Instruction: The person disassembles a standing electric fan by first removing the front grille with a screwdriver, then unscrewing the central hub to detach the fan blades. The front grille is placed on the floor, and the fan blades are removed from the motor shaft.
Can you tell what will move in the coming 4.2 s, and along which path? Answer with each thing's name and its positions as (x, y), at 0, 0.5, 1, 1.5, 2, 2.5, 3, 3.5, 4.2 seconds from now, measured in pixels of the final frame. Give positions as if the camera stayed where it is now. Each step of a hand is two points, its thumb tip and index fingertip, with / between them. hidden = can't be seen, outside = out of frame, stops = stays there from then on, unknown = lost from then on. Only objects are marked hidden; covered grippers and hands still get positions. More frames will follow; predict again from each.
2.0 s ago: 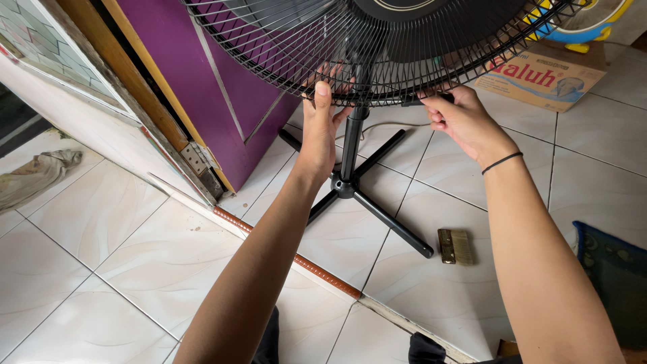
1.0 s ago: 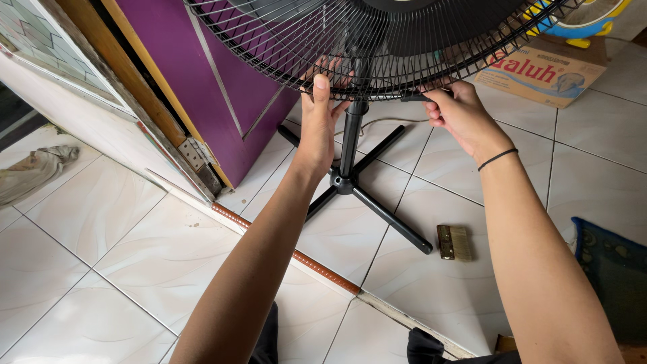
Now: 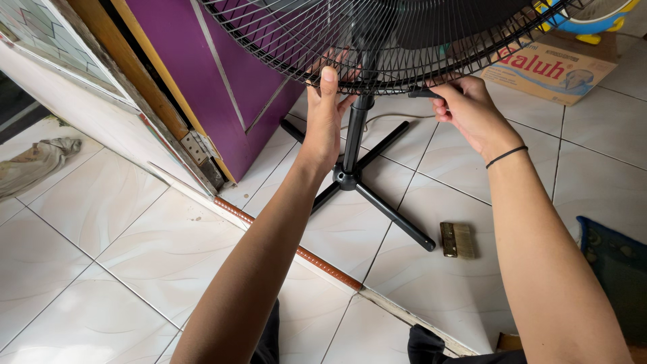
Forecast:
black-handled screwdriver: (425, 93) (424, 95) (425, 93) (424, 91) (425, 91) (426, 92) (427, 92) (428, 94) (430, 79)
left hand: (328, 73)/(332, 56) (329, 73)/(333, 58) (330, 73)/(330, 60) (331, 71)/(335, 60) (332, 72)/(335, 57) (333, 71)/(333, 57) (337, 71)/(334, 55) (337, 70)/(336, 55) (338, 62)/(337, 48)
right hand: (431, 86)/(434, 97) (430, 85)/(435, 101) (432, 82)/(428, 99) (427, 87)/(433, 94) (430, 89)/(434, 93) (433, 80)/(438, 96) (433, 85)/(432, 97) (434, 82)/(440, 100) (443, 67)/(446, 76)

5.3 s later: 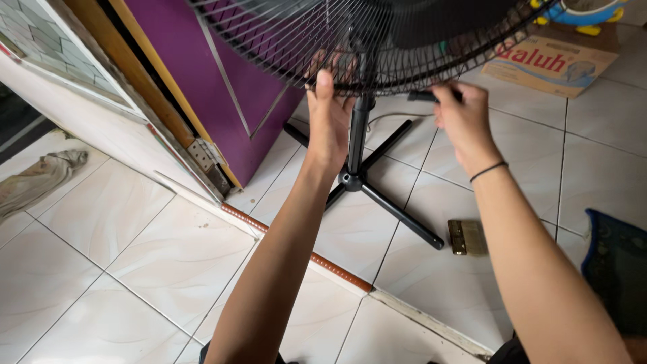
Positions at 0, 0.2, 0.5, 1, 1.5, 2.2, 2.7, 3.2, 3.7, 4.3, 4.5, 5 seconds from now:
black-handled screwdriver: (423, 96) (408, 94) (401, 99) (407, 95) (408, 94) (405, 111) (371, 163) (372, 236) (373, 245) (379, 247) stops
black wire front fan grille with Miyako badge: (379, 30) (360, 36) (381, 42) (384, 41) (383, 42) (384, 43) (384, 54) (380, 63) (382, 63) (384, 49) (387, 30) outside
left hand: (325, 75)/(326, 56) (308, 82)/(318, 59) (312, 83)/(322, 64) (320, 79)/(322, 59) (323, 79)/(324, 62) (325, 75)/(324, 59) (327, 77)/(327, 59) (325, 80)/(326, 60) (328, 82)/(328, 62) (328, 78)/(320, 57) (333, 76)/(272, 47) (309, 54)/outside
right hand: (435, 87)/(432, 97) (423, 91)/(424, 96) (422, 87)/(419, 95) (428, 84)/(424, 90) (428, 82)/(431, 84) (425, 107)/(416, 111) (378, 161)/(381, 157) (368, 233)/(375, 231) (371, 245)/(378, 232) (363, 209)/(370, 204) (366, 183)/(371, 181) (427, 128)/(431, 124)

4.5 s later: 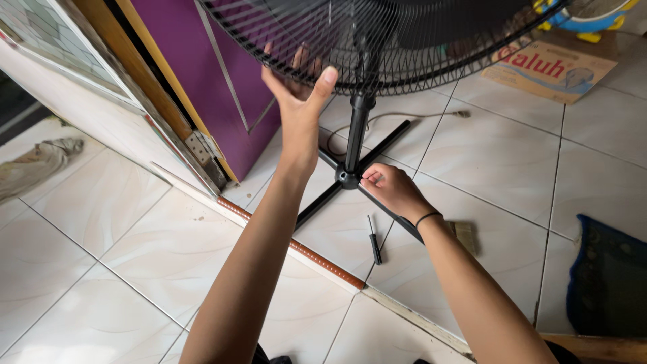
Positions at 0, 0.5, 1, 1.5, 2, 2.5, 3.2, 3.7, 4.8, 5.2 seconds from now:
black wire front fan grille with Miyako badge: (384, 30) outside outside outside outside outside outside outside outside outside
left hand: (332, 75)/(270, 47) (310, 51)/outside outside unknown
right hand: (362, 183)/(367, 181) (425, 125)/(428, 121) (507, 6)/(518, 12) outside outside outside outside outside outside outside

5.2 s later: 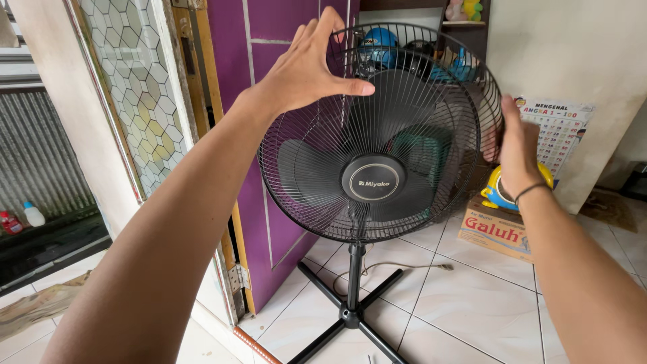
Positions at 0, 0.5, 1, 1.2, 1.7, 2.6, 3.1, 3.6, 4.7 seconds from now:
black wire front fan grille with Miyako badge: (374, 174) (380, 175) (384, 175) (380, 179) (347, 196) (78, 316) outside outside outside
left hand: (367, 98)/(340, 42) (387, 108)/(370, 32) (332, 169)/(306, 119) (327, 175)/(299, 126) (289, 193)/(255, 149) outside outside outside outside
right hand: (509, 99)/(499, 133) (521, 148)/(504, 184) (518, 151)/(500, 187) (515, 156)/(494, 190) (476, 167)/(455, 192) (243, 229)/(246, 264) (137, 300)/(148, 332) (116, 337)/(130, 362) (107, 339)/(120, 342)

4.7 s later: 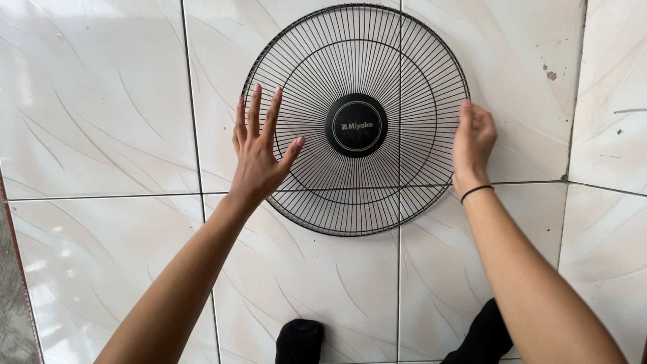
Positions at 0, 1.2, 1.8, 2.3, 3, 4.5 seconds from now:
left hand: (308, 144)/(281, 95) (336, 139)/(325, 97) (335, 138)/(323, 101) (424, 137)/(430, 84) unknown
right hand: (468, 101)/(464, 104) (379, 135)/(385, 98) (376, 140)/(387, 103) (488, 158)/(507, 116) outside unknown

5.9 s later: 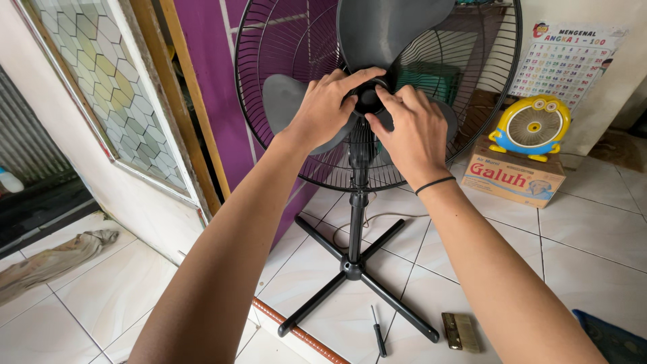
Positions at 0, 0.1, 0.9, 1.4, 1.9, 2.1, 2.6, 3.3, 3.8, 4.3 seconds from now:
left hand: (351, 100)/(379, 71) (351, 99)/(379, 72) (351, 100)/(379, 71) (351, 103)/(377, 74) (347, 100)/(376, 77) (349, 102)/(379, 76) (355, 103)/(379, 75) (356, 101)/(379, 75) (355, 103)/(376, 75) (360, 111)/(377, 80)
right hand: (368, 117)/(378, 89) (368, 119)/(379, 92) (362, 110)/(377, 93) (359, 110)/(378, 101) (360, 109)/(378, 101) (361, 110)/(378, 104) (371, 114)/(380, 93) (375, 115)/(381, 102) (374, 113)/(382, 99) (359, 138)/(372, 97)

